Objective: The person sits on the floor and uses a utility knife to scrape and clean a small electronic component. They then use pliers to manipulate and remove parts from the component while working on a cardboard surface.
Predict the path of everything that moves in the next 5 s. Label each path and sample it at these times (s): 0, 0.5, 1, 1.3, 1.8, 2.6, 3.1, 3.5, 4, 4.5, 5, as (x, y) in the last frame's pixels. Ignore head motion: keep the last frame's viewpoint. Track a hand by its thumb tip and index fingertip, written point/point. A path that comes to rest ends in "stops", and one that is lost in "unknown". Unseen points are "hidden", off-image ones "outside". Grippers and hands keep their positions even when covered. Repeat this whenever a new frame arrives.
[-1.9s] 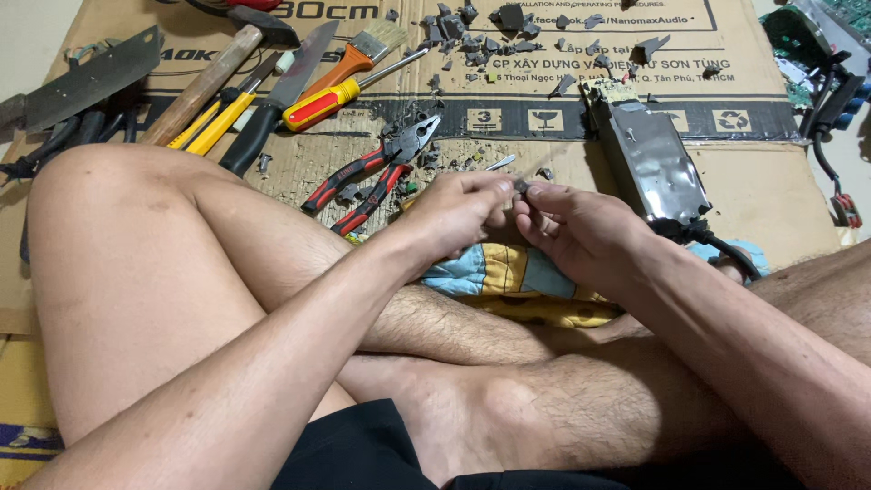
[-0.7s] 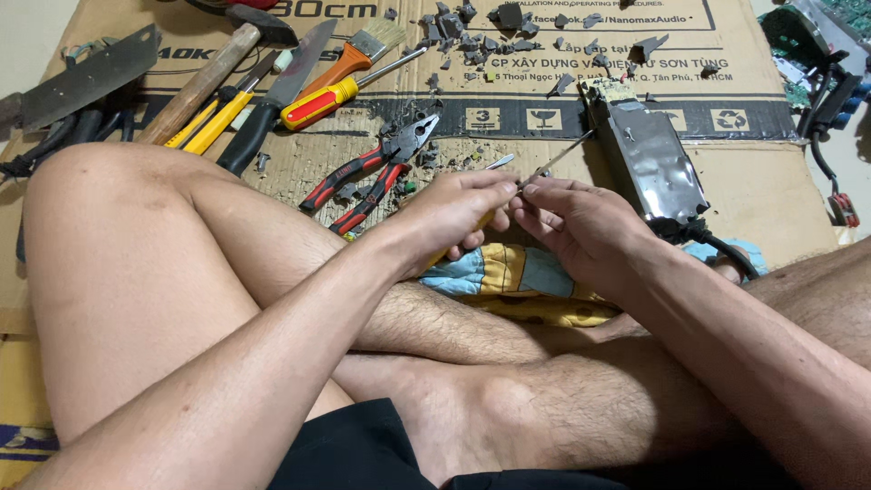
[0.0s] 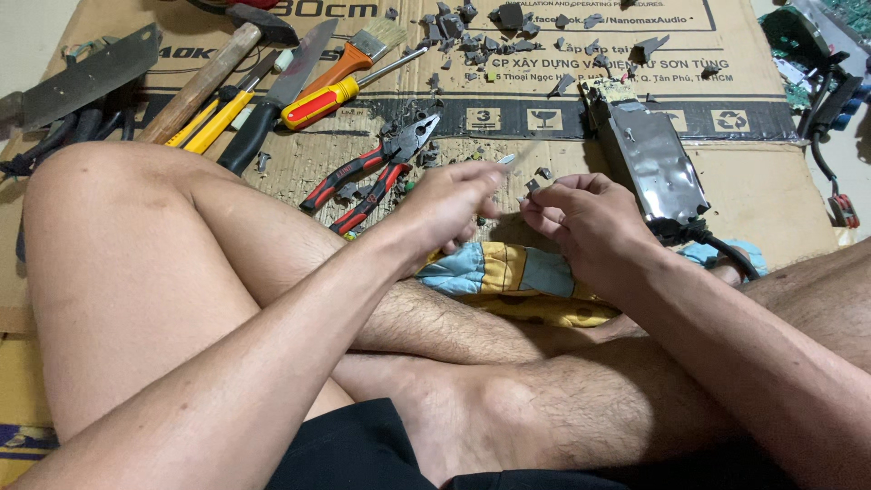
yellow-handled utility knife: (495, 184) (499, 192) (497, 197) (498, 202) (480, 166) (462, 191) (446, 183) stops
small amber-handled flat screwdriver: (504, 161) (504, 161) (504, 161) (504, 161) (504, 161) (504, 161) (504, 161) (504, 161) (504, 161) (431, 147) (410, 135)
black power adapter with cord: (651, 163) (651, 163) (651, 163) (651, 163) (651, 163) (651, 163) (651, 163) (651, 163) (633, 141) (606, 165) (592, 135)
left hand: (490, 178)/(497, 173) (503, 178)/(505, 175) (506, 179)/(510, 175) (505, 183)/(511, 176) (475, 162)/(481, 159) (473, 161)/(471, 165) outside (373, 129)/(380, 123) (459, 226)/(441, 204) (435, 168)/(422, 172) (415, 163)/(400, 131)
right hand: (531, 192)/(552, 183) (525, 196)/(522, 192) (527, 192)/(531, 181) (518, 192)/(538, 178) (534, 195)/(540, 190) (522, 192)/(521, 185) (518, 198)/(513, 201) (541, 175)/(546, 171) (595, 166)/(659, 142) (610, 180)/(591, 127) (602, 163)/(593, 91)

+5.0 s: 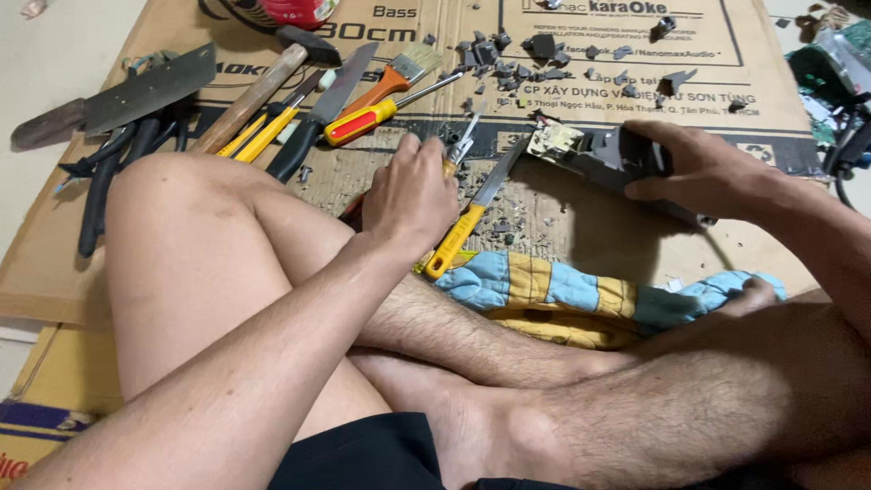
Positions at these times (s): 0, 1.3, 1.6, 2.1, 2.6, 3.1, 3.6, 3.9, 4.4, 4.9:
red and black pliers: (357, 208) (430, 174) (410, 146) (483, 158) (506, 172) (507, 178) (521, 201) (523, 215) (520, 226) (532, 244)
small amber-handled flat screwdriver: (455, 158) (486, 167) stops
black power adapter with cord: (623, 163) (618, 179) (618, 179) (621, 170) (625, 168) (631, 168) (624, 169) (623, 170) (633, 166) (646, 169)
left hand: (453, 181)/(439, 150) (417, 216)/(405, 176) (406, 172)/(400, 181) (443, 182)/(449, 157) (474, 179)/(482, 159) (475, 172)/(505, 149) (493, 214)/(484, 219) (521, 252)/(520, 244) (540, 241)/(529, 238) (559, 261)/(567, 274)
right hand: (633, 190)/(626, 121) (585, 232)/(605, 142) (581, 219)/(603, 143) (597, 195)/(605, 141) (595, 198)/(604, 139) (594, 201)/(604, 141) (589, 203)/(601, 144) (585, 202)/(600, 141) (576, 213)/(606, 131) (577, 197)/(573, 187)

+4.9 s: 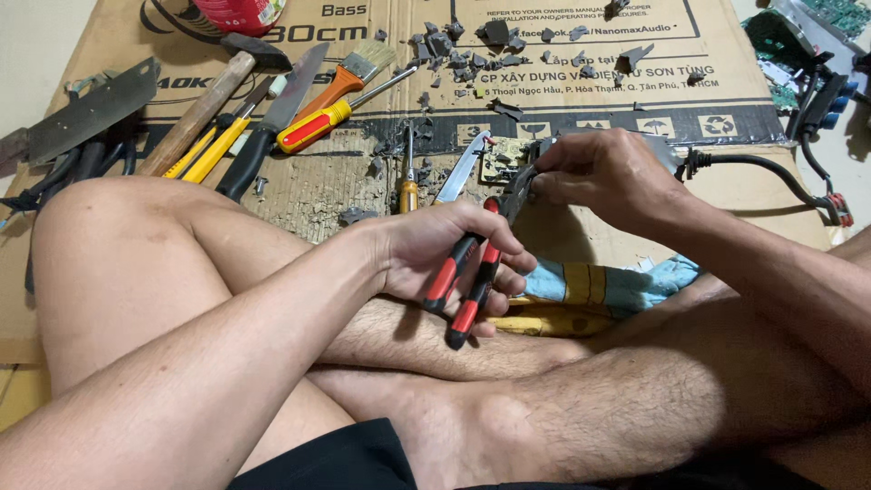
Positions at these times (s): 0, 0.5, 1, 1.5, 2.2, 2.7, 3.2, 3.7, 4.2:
yellow-handled utility knife: (450, 191) (450, 191) (450, 191) (446, 174) (465, 206) (466, 206) (459, 196) stops
red and black pliers: (483, 242) (397, 179) (318, 145) (332, 171) stops
small gray electronic component: (528, 177) (525, 186) (494, 217) (521, 172) (518, 190) (510, 196) (513, 193) (528, 188) (525, 183)
left hand: (517, 255)/(529, 268) (430, 169)/(433, 168) (399, 160)/(386, 144) (423, 196)/(428, 175) (462, 206)/(450, 205) (458, 208)/(446, 207) (457, 198)/(447, 205) (458, 191)/(446, 194) (461, 194)/(449, 195)
right hand: (536, 187)/(531, 177) (535, 193)/(527, 200) (500, 220)/(504, 240) (523, 181)/(523, 198) (518, 202)/(511, 222) (518, 201)/(507, 219) (513, 201)/(505, 212) (530, 198)/(524, 176) (522, 193)/(521, 177)

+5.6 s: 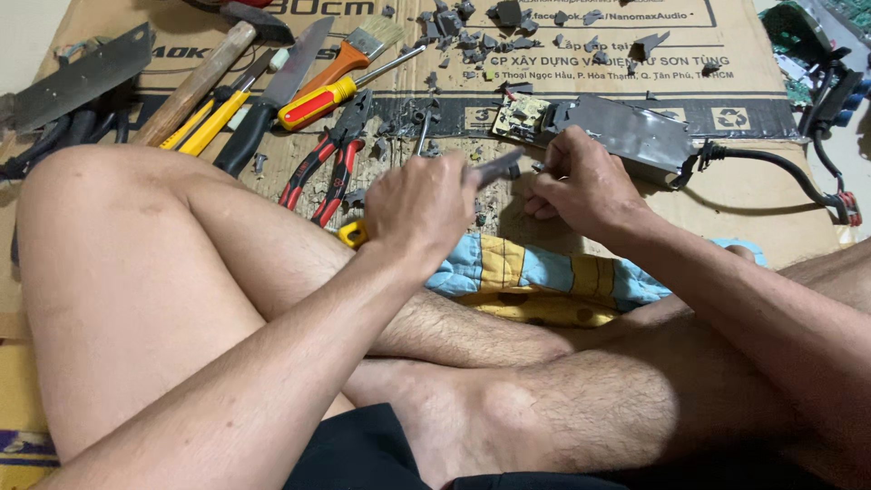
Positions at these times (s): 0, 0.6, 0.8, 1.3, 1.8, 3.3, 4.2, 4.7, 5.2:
yellow-handled utility knife: (471, 177) (475, 182) (482, 176) (491, 147) (445, 158) stops
small amber-handled flat screwdriver: (421, 144) (421, 144) (421, 144) (421, 144) (421, 144) (384, 97) (456, 189) (465, 177) (466, 170)
black power adapter with cord: (606, 133) (606, 133) (606, 133) (606, 133) (606, 133) (575, 161) (557, 165) stops
small gray electronic component: (531, 174) (515, 172) (507, 183) (482, 184) hidden hidden hidden hidden hidden
left hand: (468, 179)/(463, 187) (473, 197)/(468, 198) (475, 191)/(474, 185) (486, 192)/(485, 185) (315, 57)/(325, 57) (383, 153)/(373, 159) (459, 223)/(462, 219) (442, 224)/(460, 210) (442, 220)/(462, 196)
right hand: (534, 189)/(542, 173) (516, 182)/(517, 167) (505, 194)/(507, 182) (490, 178)/(489, 194) (514, 168)/(506, 181) (553, 168)/(565, 129) (517, 195)/(557, 131) (513, 200)/(561, 140) (513, 203)/(557, 142)

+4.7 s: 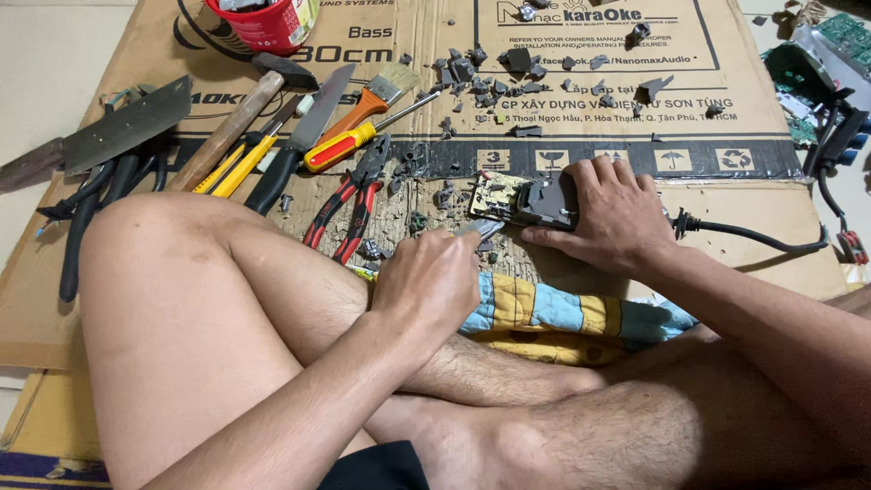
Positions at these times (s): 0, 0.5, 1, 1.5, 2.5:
small amber-handled flat screwdriver: (479, 240) (484, 231) (491, 228) (493, 224) (481, 229)
left hand: (456, 263)/(472, 248) (455, 258)/(474, 233) (491, 244)/(492, 241) (490, 225)/(498, 242) (491, 243)/(500, 245)

